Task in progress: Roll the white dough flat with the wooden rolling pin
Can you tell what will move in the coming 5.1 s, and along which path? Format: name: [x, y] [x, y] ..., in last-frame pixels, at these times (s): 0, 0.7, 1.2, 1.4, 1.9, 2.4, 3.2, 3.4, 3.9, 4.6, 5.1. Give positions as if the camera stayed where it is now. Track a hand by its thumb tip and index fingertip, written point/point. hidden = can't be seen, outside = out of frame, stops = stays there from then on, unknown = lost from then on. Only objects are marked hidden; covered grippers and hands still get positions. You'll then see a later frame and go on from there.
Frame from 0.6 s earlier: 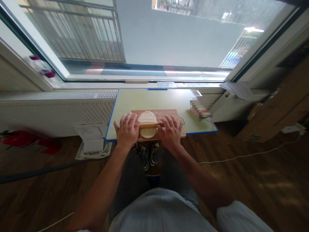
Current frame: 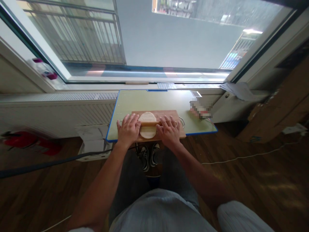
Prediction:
wooden rolling pin: [148, 124] [148, 120] [148, 118] [149, 116] [148, 114] [148, 114] [148, 119] [149, 120] [149, 122] [150, 127] [150, 128]
left hand: [139, 122]/[139, 115] [139, 114]/[141, 112] [139, 109]/[140, 109] [139, 108]/[140, 108] [138, 104]/[139, 105] [139, 105]/[139, 106] [140, 112]/[140, 112] [140, 113]/[140, 113] [140, 118]/[137, 114] [140, 131]/[138, 121] [139, 133]/[138, 123]
right hand: [158, 125]/[160, 118] [158, 116]/[158, 113] [157, 110]/[157, 113] [157, 109]/[157, 110] [156, 104]/[157, 106] [157, 107]/[158, 108] [156, 114]/[159, 115] [157, 115]/[159, 112] [157, 122]/[161, 115] [159, 134]/[163, 123] [158, 138]/[163, 125]

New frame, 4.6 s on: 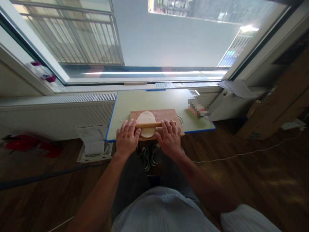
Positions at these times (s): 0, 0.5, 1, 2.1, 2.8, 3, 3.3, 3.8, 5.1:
wooden rolling pin: [149, 126] [149, 126] [149, 125] [147, 125] [147, 129] [147, 130] [147, 129] [147, 126] [149, 132]
left hand: [139, 130]/[137, 121] [138, 132]/[137, 122] [138, 127]/[137, 119] [133, 115]/[132, 111] [133, 125]/[134, 121] [134, 127]/[134, 121] [134, 123]/[134, 118] [136, 115]/[133, 110] [138, 127]/[137, 122]
right hand: [157, 133]/[162, 122] [157, 137]/[162, 124] [156, 133]/[161, 121] [159, 117]/[161, 113] [160, 126]/[164, 119] [161, 129]/[165, 121] [160, 125]/[163, 119] [157, 117]/[163, 111] [161, 129]/[165, 121]

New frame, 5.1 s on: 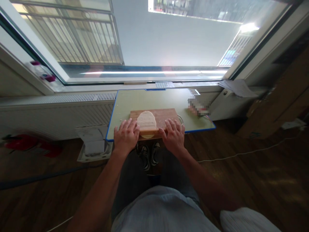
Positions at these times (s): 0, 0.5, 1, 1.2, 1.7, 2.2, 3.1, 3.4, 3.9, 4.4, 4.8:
wooden rolling pin: [149, 132] [149, 129] [148, 125] [147, 123] [147, 120] [148, 123] [147, 121] [147, 119] [147, 117] [146, 113] [147, 114]
left hand: [138, 127]/[137, 122] [138, 121]/[136, 116] [138, 114]/[136, 111] [137, 111]/[136, 110] [136, 105]/[135, 106] [136, 110]/[136, 111] [138, 114]/[137, 113] [138, 110]/[137, 111] [137, 105]/[137, 107] [136, 99]/[136, 102] [137, 102]/[136, 104]
right hand: [161, 128]/[165, 121] [160, 122]/[163, 118] [158, 115]/[160, 112] [157, 112]/[160, 110] [157, 108]/[161, 107] [158, 112]/[161, 111] [156, 114]/[159, 112] [155, 111]/[158, 113] [155, 106]/[157, 107] [155, 101]/[158, 102] [155, 103]/[158, 103]

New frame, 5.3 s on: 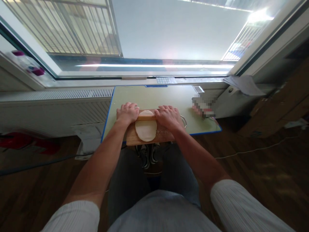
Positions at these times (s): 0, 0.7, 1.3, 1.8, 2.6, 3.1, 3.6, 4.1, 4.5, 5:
wooden rolling pin: [147, 118] [148, 125] [150, 130] [149, 127] [150, 121] [149, 118] [147, 115] [147, 114] [147, 113] [145, 109]
left hand: [137, 108]/[137, 106] [138, 120]/[137, 115] [138, 132]/[135, 121] [138, 126]/[135, 117] [140, 117]/[138, 112] [140, 111]/[138, 107] [140, 106]/[138, 104] [139, 107]/[138, 106] [138, 107]/[137, 106] [137, 99]/[135, 99]
right hand: [156, 110]/[159, 110] [157, 125]/[161, 116] [157, 138]/[163, 124] [156, 131]/[162, 119] [157, 122]/[160, 114] [155, 113]/[159, 108] [153, 106]/[155, 104] [153, 113]/[154, 109] [152, 110]/[154, 106] [151, 102]/[152, 104]

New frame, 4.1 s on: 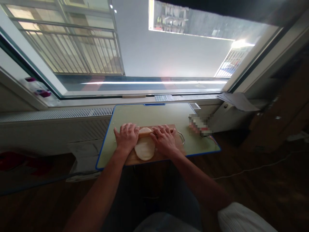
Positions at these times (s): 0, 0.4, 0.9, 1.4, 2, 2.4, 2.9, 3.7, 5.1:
wooden rolling pin: [145, 135] [145, 133] [143, 129] [143, 130] [143, 136] [144, 138] [148, 137] [148, 136] [151, 144]
left hand: [137, 128]/[136, 126] [136, 127]/[135, 126] [136, 119]/[134, 119] [135, 122]/[136, 121] [132, 130]/[133, 128] [130, 136]/[132, 132] [138, 136]/[137, 132] [138, 129]/[138, 126] [138, 146]/[137, 138]
right hand: [151, 134]/[152, 129] [150, 130]/[152, 126] [149, 122]/[150, 123] [149, 128]/[152, 127] [149, 140]/[151, 131] [153, 134]/[154, 134] [159, 136]/[161, 132] [159, 131]/[159, 132] [161, 148]/[164, 137]

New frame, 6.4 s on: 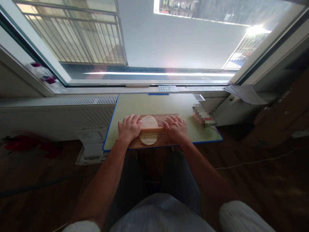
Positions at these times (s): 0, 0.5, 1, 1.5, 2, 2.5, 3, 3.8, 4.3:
wooden rolling pin: [152, 130] [154, 134] [154, 136] [154, 140] [155, 142] [155, 143] [154, 140] [153, 133] [152, 128]
left hand: [140, 121]/[139, 116] [140, 127]/[139, 122] [141, 132]/[140, 126] [140, 140]/[139, 130] [140, 144]/[140, 136] [139, 148]/[139, 141] [139, 142]/[140, 133] [140, 126]/[140, 121] [140, 119]/[140, 115]
right hand: [164, 122]/[166, 118] [166, 127]/[167, 123] [168, 132]/[170, 125] [169, 141]/[171, 132] [170, 144]/[172, 137] [170, 146]/[173, 142] [170, 142]/[171, 135] [166, 126]/[167, 123] [165, 117]/[166, 116]

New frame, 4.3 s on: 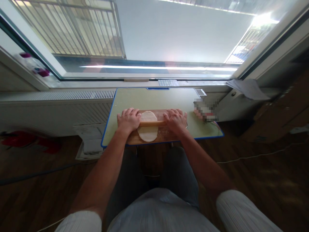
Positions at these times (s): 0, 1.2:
left hand: [139, 114]/[139, 110] [144, 130]/[142, 120]
right hand: [165, 113]/[166, 112] [160, 133]/[162, 123]

